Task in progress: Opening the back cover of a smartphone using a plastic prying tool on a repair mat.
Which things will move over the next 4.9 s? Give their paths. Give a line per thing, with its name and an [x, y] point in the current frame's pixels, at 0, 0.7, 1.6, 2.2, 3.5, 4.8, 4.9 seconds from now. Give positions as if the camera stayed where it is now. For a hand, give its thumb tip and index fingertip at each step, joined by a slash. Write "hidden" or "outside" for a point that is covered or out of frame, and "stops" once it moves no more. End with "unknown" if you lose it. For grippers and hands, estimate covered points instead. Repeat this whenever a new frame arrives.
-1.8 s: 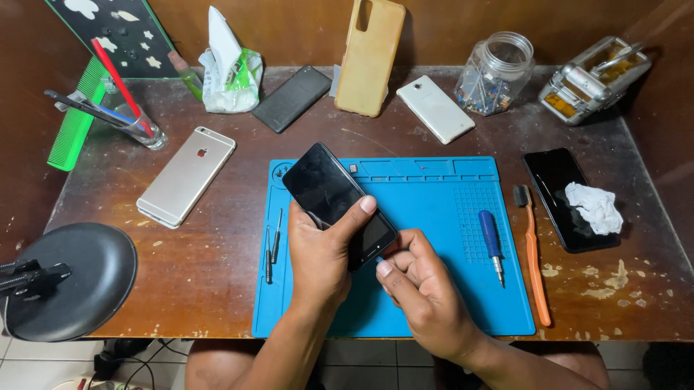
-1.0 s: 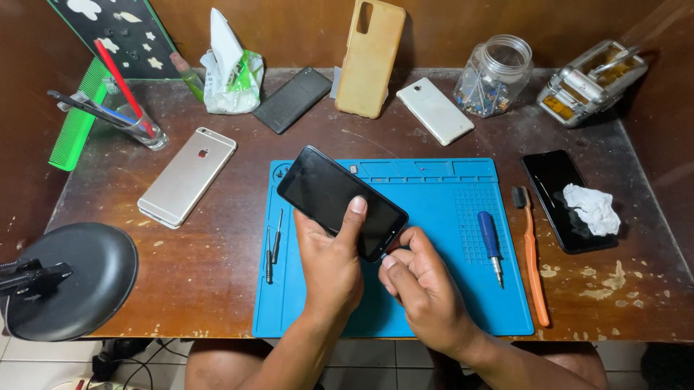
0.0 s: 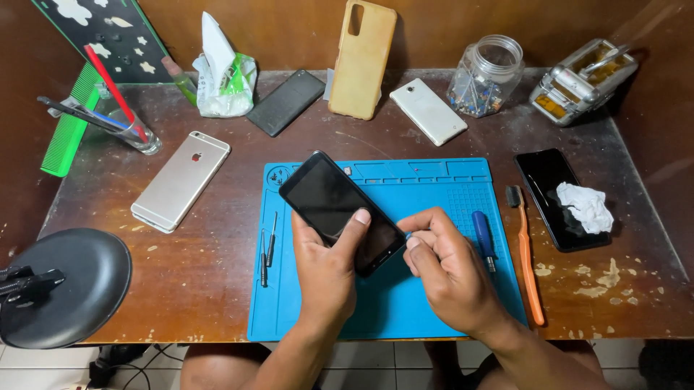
black smartphone: [343, 213] [350, 220] [378, 237] [388, 258] [364, 278] [356, 206] [355, 206]
blue plastic prying tool: [410, 237] [437, 257] [446, 253] [468, 236] [447, 260] stops
left hand: [365, 211]/[333, 185] [379, 226]/[352, 197] [407, 250]/[384, 213] [404, 277]/[396, 239] [358, 317]/[351, 272] [395, 227]/[366, 199] [392, 227]/[367, 198]
right hand: [414, 239]/[401, 236] [410, 252]/[403, 253] [417, 248]/[416, 242] [434, 224]/[419, 209] [425, 261]/[430, 277] [411, 245]/[421, 265] [409, 246]/[420, 264]

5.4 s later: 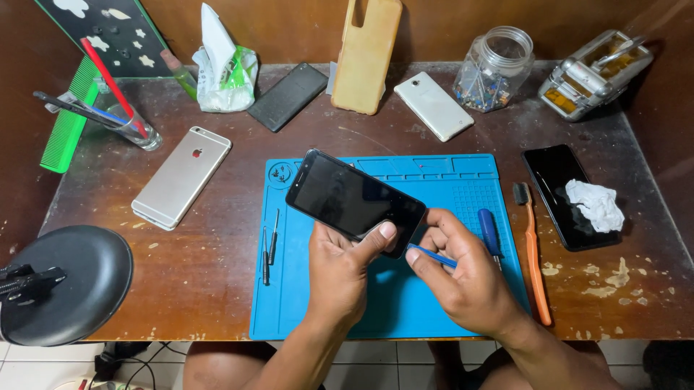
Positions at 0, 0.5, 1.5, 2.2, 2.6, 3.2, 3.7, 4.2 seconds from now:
black smartphone: [356, 204] [357, 205] [356, 209] [362, 210] [361, 209] [346, 215] stops
blue plastic prying tool: [438, 258] [443, 258] [442, 253] [454, 252] [439, 259] [419, 269] [422, 262] [425, 255]
left hand: [393, 226]/[364, 204] [397, 225]/[381, 206] [394, 228]/[379, 215] [403, 237]/[384, 222] [405, 239]/[389, 221] [386, 212]/[341, 198] [383, 211]/[342, 204] [377, 215]/[339, 205]
right hand: [411, 252]/[405, 234] [417, 249]/[414, 188] [418, 245]/[410, 195] [429, 242]/[419, 220] [430, 239]/[422, 232] [404, 262]/[404, 256] [405, 259]/[401, 225] [413, 252]/[405, 233]

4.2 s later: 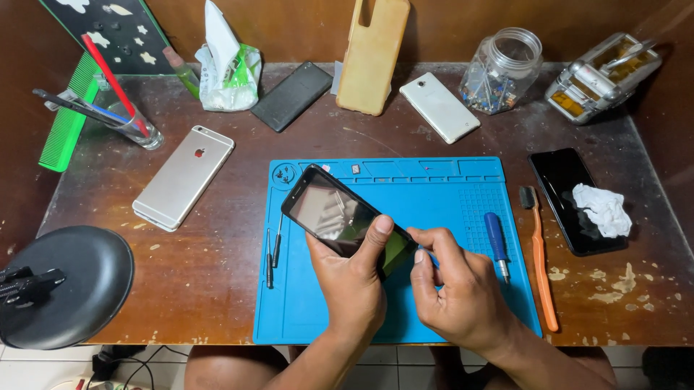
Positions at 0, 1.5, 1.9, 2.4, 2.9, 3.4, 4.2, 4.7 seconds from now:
black smartphone: [348, 220] [362, 211] [371, 216] [380, 221] [383, 224] [390, 228] [384, 232] [361, 227]
blue plastic prying tool: [433, 260] [418, 266] [422, 265] [448, 274] [449, 276] [449, 272] [446, 272] [435, 308]
left hand: [385, 219]/[345, 208] [395, 219]/[362, 199] [403, 225]/[373, 201] [405, 228]/[382, 209] [406, 231]/[384, 217] [381, 217]/[392, 219] [424, 234]/[392, 219] [382, 213]/[348, 233]
right hand: [421, 257]/[412, 237] [418, 271]/[411, 252] [426, 272]/[424, 266] [429, 272]/[437, 277] [428, 271]/[432, 277] [430, 264]/[434, 270] [431, 263]/[435, 277] [409, 301]/[397, 273]

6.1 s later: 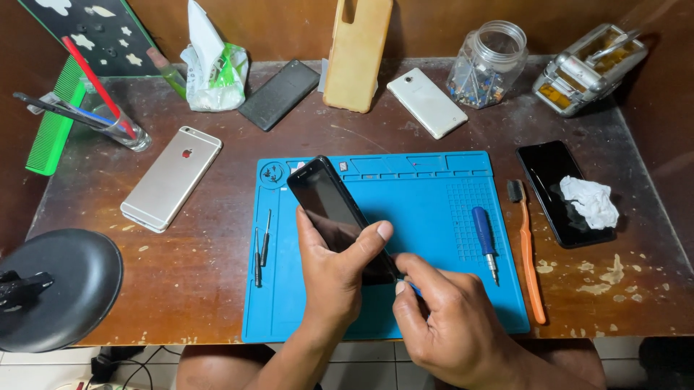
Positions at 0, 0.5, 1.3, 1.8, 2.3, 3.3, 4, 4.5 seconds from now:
black smartphone: [343, 222] [350, 221] [347, 220] [366, 224] [364, 223] [379, 231] [397, 245] [399, 248]
blue plastic prying tool: [414, 288] [428, 291] [451, 295] [441, 234] [426, 251] [425, 235] [451, 212] [464, 193]
left hand: [387, 226]/[341, 201] [395, 244]/[348, 216] [394, 256]/[338, 224] [405, 271]/[359, 228] [406, 267]/[362, 225] [415, 277]/[384, 204] [428, 305]/[397, 208] [428, 304]/[389, 205]
right hand: [403, 284]/[389, 271] [412, 270]/[397, 252] [414, 288]/[421, 290] [424, 246]/[416, 250] [405, 254]/[409, 246] [400, 232]/[406, 226] [421, 208]/[424, 204] [429, 197]/[432, 193]

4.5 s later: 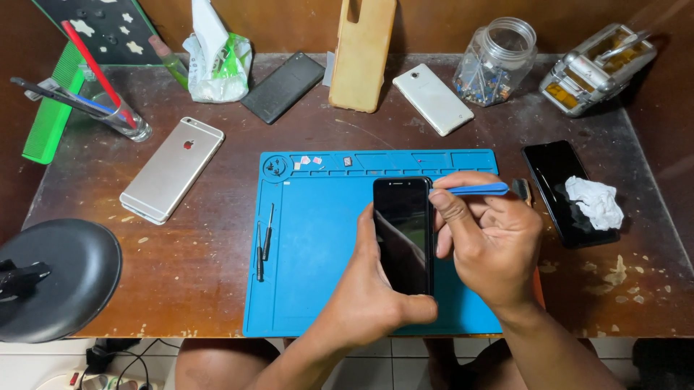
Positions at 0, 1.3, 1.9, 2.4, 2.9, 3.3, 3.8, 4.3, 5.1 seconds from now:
black smartphone: [403, 245] [389, 218] [359, 211] [344, 216] [344, 215] [343, 215] [338, 220] [332, 227] [348, 227]
blue plastic prying tool: [472, 190] [472, 183] [450, 211] [442, 257] [445, 274] [436, 288] [422, 299] [410, 319] [387, 291]
left hand: [432, 301]/[393, 201] [391, 237]/[362, 198] [348, 200]/[341, 187] [351, 191]/[336, 218] [348, 197]/[343, 202] [351, 201]/[343, 200] [340, 202]/[335, 210] [319, 211]/[350, 192] [339, 211]/[380, 195]
right hand: [436, 194]/[438, 190] [442, 188]/[434, 192] [421, 218]/[417, 212] [410, 255]/[423, 249] [411, 266]/[427, 260] [399, 278]/[416, 269] [387, 285]/[405, 280] [376, 299]/[395, 295] [376, 294]/[391, 294]

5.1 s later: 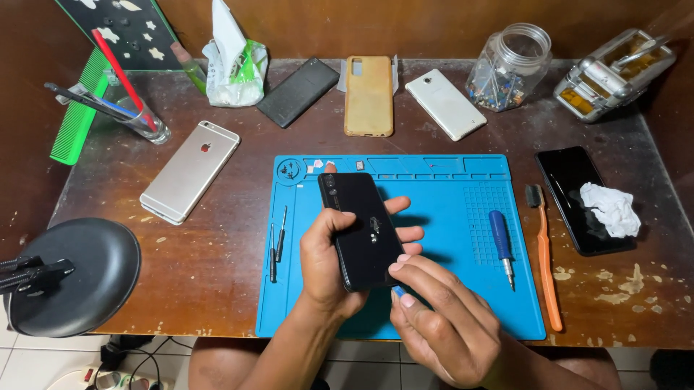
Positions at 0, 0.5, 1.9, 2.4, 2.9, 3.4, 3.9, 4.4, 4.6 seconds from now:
black smartphone: [361, 230] [362, 232] [377, 231] [381, 238] [383, 245] [385, 252] [386, 254] [385, 261] [387, 263]
blue plastic prying tool: [401, 294] [403, 291] [414, 279] [411, 289] hidden hidden hidden hidden hidden
left hand: [353, 214]/[393, 198] [352, 213]/[383, 209] [381, 223]/[387, 187] [396, 229]/[384, 192] [397, 236]/[384, 188] [397, 243]/[390, 194] [397, 247]/[391, 194] [399, 255]/[389, 193] [399, 259]/[393, 195]
right hand: [390, 297]/[405, 297] [393, 297]/[414, 303] [417, 289]/[419, 276] [414, 292]/[414, 286] [435, 295]/[400, 275] [443, 307]/[401, 280] [443, 297]/[403, 274] [456, 275]/[410, 258] [453, 269]/[413, 251]

